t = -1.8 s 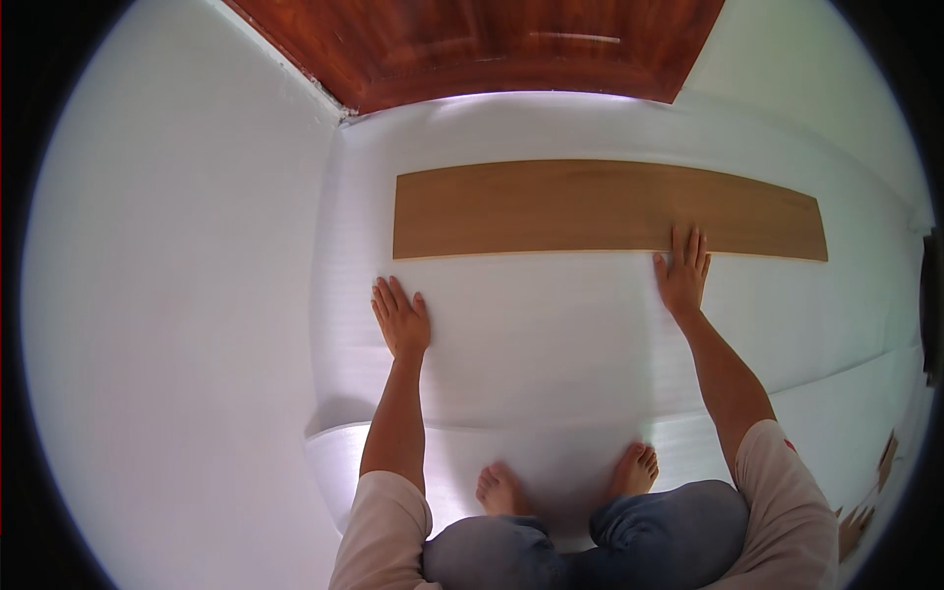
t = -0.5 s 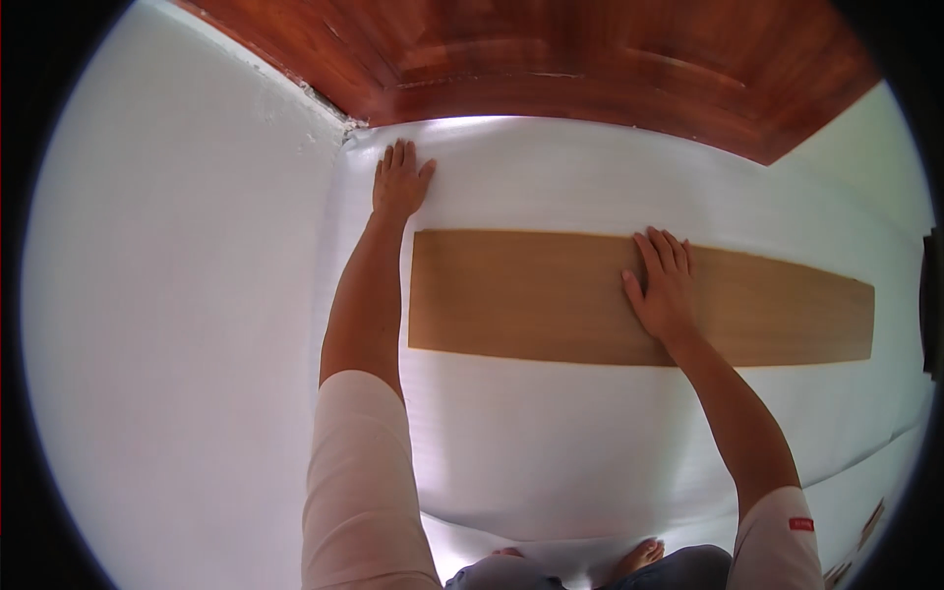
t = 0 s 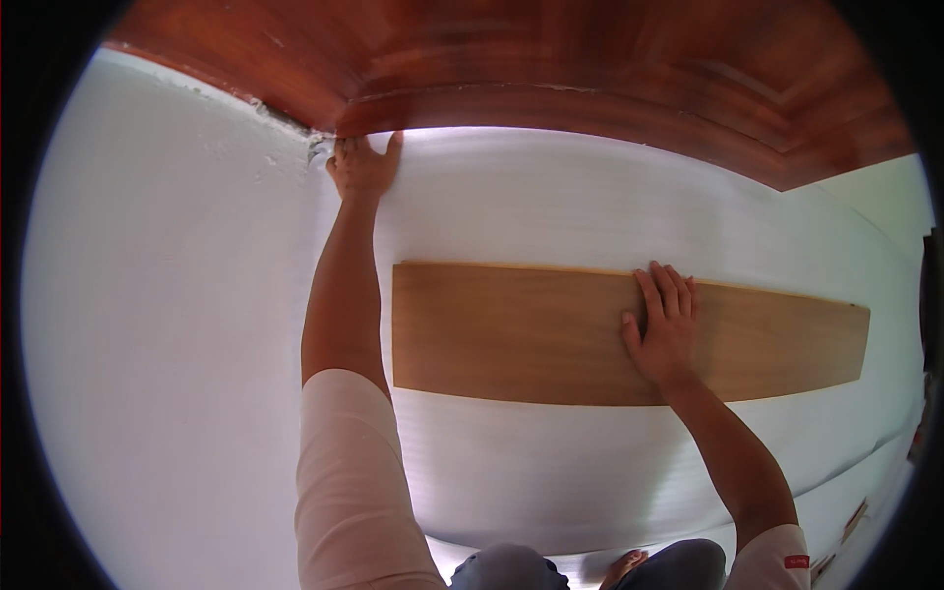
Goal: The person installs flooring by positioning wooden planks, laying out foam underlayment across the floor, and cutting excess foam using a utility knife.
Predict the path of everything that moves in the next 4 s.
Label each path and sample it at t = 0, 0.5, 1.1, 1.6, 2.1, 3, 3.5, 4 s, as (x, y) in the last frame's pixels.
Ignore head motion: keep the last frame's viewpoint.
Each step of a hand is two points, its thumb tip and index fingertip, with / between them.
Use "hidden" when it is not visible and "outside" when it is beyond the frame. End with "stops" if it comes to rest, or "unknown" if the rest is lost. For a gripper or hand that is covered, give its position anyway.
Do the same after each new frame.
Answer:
long wooden floor plank: (634, 336) (634, 336) (634, 336) (634, 336) (714, 337) (693, 320) (610, 254) (629, 224)
left hand: (399, 134)/(355, 120) (353, 145)/(340, 146) (365, 133)/(353, 129) (394, 148)/(366, 131) (439, 302)/(418, 274) (368, 305)/(370, 322) (321, 341)/(318, 333) (333, 359)/(315, 347)
right hand: (633, 311)/(644, 271) (629, 313)/(641, 273) (628, 312)/(639, 274) (623, 309)/(637, 273) (610, 307)/(624, 270) (771, 367)/(759, 355) (716, 301)/(715, 286) (689, 304)/(685, 315)

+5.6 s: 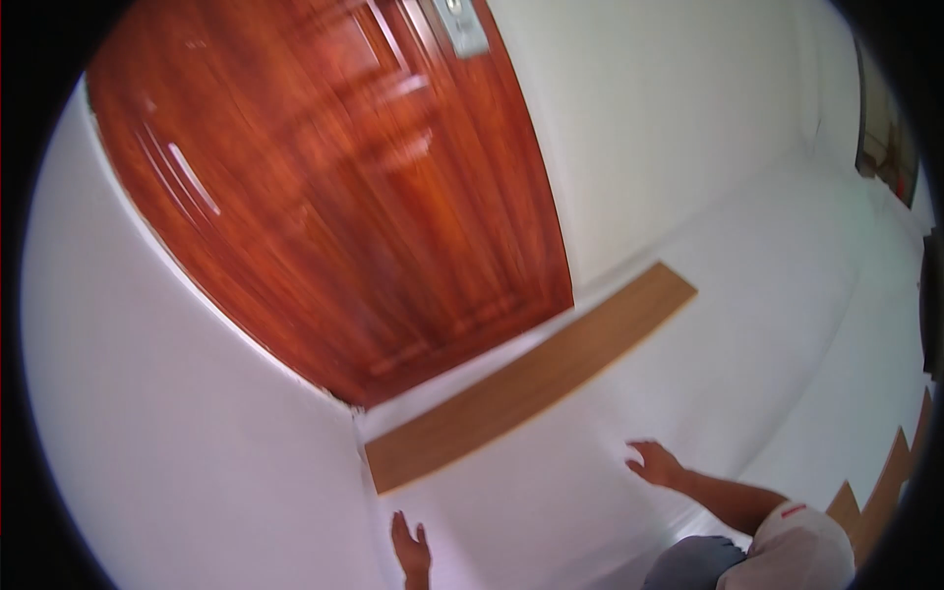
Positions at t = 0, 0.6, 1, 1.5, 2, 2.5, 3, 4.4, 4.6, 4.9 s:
red-brown wooden door: (332, 184) (278, 116) (273, 156) (85, 306) (70, 411) (99, 414) (157, 412) (390, 451) stops
left hand: (418, 526)/(396, 513) outside (419, 1)/(395, 12) unknown
right hand: (625, 458)/(625, 439) (713, 562)/(707, 553) outside unknown

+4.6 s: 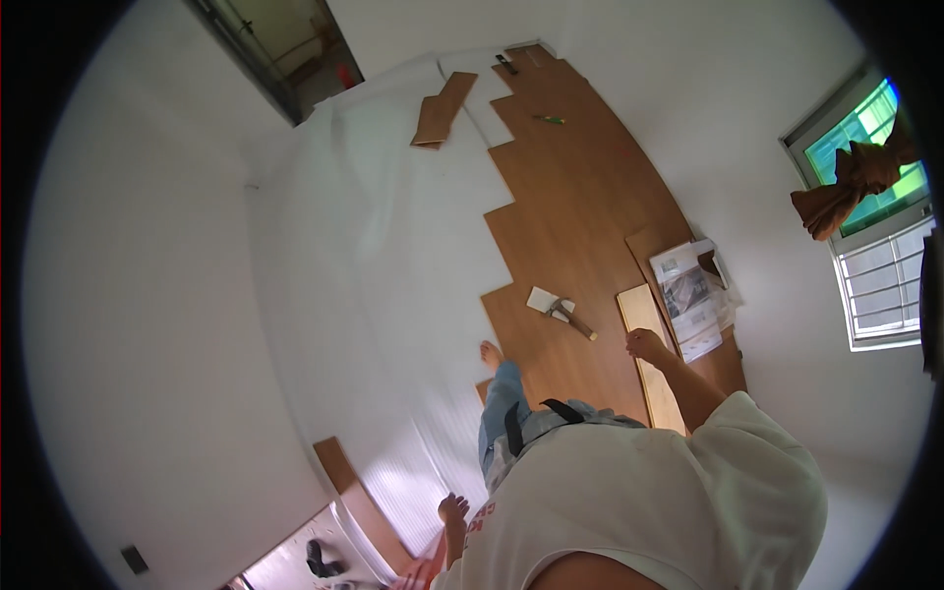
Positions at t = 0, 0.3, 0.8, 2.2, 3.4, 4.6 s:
white foil-backed foam underlayment sheet: (428, 273) (428, 273) (428, 273) (428, 273) (402, 151) (440, 293)
left hand: (455, 487)/(459, 488) (430, 391)/(433, 390) (410, 318)/(414, 322) (356, 197)/(345, 204) (422, 158)/(424, 159) (356, 175)/(353, 178)
right hand: (629, 343)/(628, 345) (625, 322)/(624, 324) (617, 229)/(620, 228) (403, 125)/(406, 128) (389, 138)/(388, 139) (380, 113)/(372, 117)

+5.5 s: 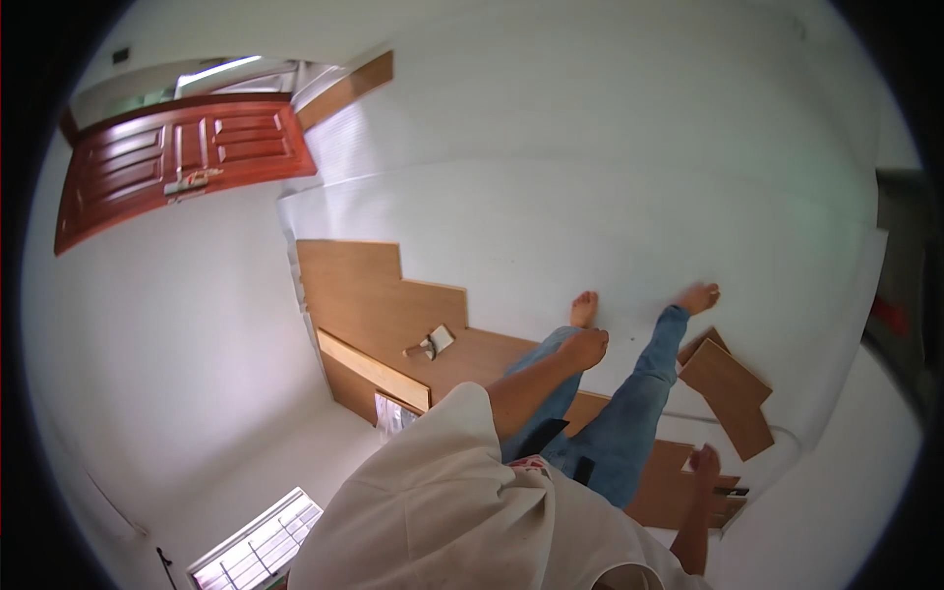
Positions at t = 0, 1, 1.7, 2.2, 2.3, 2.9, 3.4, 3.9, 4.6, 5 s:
green utility knife: (619, 474) (619, 474) (589, 465) (609, 517) (614, 536) (629, 496) (593, 373) (449, 216) (301, 238) (274, 209)
left hand: (594, 343)/(592, 344) (514, 401)/(503, 364) (505, 420)/(503, 389) (538, 451)/(536, 435) (538, 461)/(539, 446) (433, 452)/(435, 446) (391, 427)/(397, 428) (378, 421)/(387, 420) (289, 365)/(294, 364) (256, 303)/(260, 303)
right hand: (693, 445)/(690, 444) (580, 479)/(577, 478) (588, 446)/(585, 450) (607, 520)/(602, 520) (622, 537)/(614, 535) (603, 504)/(603, 509) (538, 388)/(547, 394) (394, 236)/(405, 240) (264, 258)/(270, 252) (247, 225)/(250, 220)

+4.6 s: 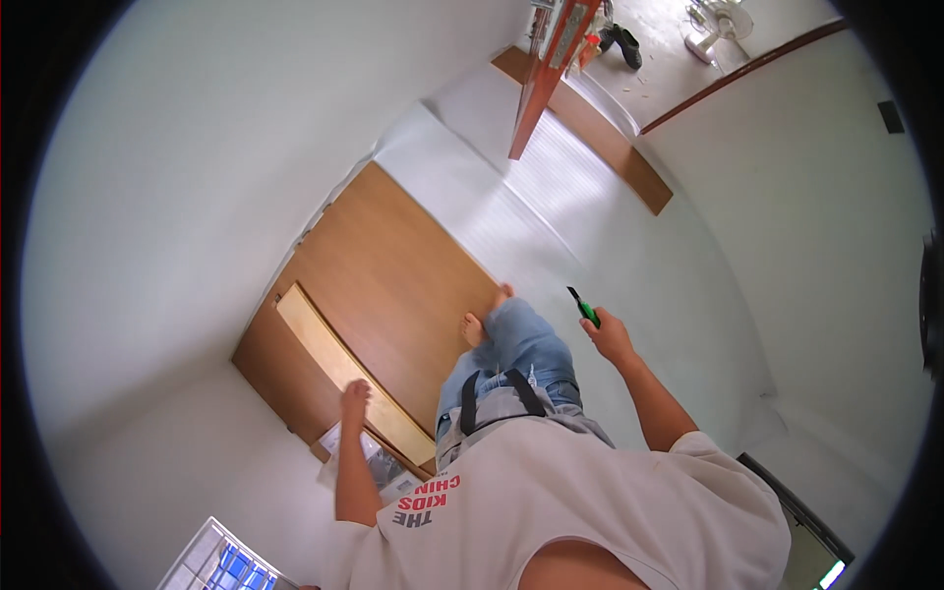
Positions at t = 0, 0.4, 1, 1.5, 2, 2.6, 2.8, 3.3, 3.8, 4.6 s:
red-brown wooden door: (553, 62) (553, 62) (534, 93) (562, 99) stops
white foil-backed foam underlayment sheet: (494, 229) (494, 229) (494, 229) (494, 229) (494, 229) (454, 206) (441, 206) (429, 204) (439, 197) (437, 178)
green utility knife: (586, 308) (540, 189) (557, 147) (575, 136) (542, 166) (517, 208) (501, 225) (487, 240) (502, 193) (481, 204)
left hand: (366, 381)/(368, 380) (359, 239)/(355, 238) (423, 177)/(426, 174) (430, 167)/(434, 159) (437, 146)/(445, 139) (429, 136)/(433, 134) (405, 168)/(410, 162) (389, 179)/(394, 171) (405, 146)/(409, 139) (406, 136)/(409, 129)
right hand: (585, 318)/(595, 321) (530, 184)/(542, 188) (528, 134)/(535, 125) (548, 129)/(556, 126) (525, 163)/(533, 163) (501, 195)/(507, 194) (490, 208)/(494, 205) (471, 220)/(472, 219) (479, 184)/(482, 184) (459, 189)/(462, 184)

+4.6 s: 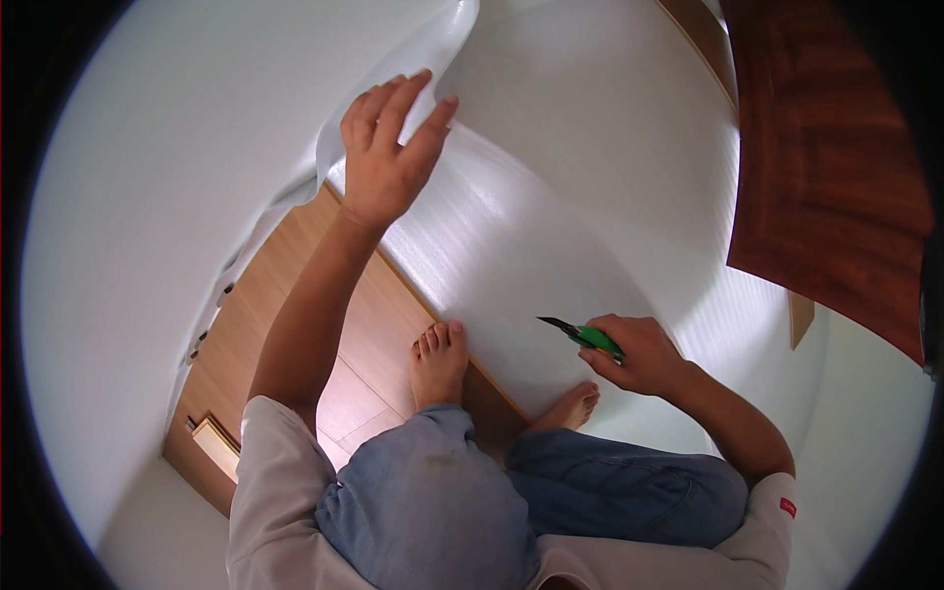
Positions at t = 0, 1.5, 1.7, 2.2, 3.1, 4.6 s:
white foil-backed foam underlayment sheet: (494, 251) (501, 229) (501, 229) (484, 221) (522, 250) (522, 250)
green utility knife: (593, 338) (555, 149) (561, 131) (539, 178) (536, 80) (574, 134)
left hand: (430, 132)/(446, 110) (422, 160)/(422, 129) (455, 135)/(457, 106) (397, 130)/(400, 105) (495, 100)/(499, 70) (487, 93)/(493, 58)
right hand: (586, 355)/(589, 331) (543, 158)/(557, 166) (552, 143)/(565, 150) (536, 180)/(549, 173) (537, 92)/(552, 101) (578, 152)/(592, 154)

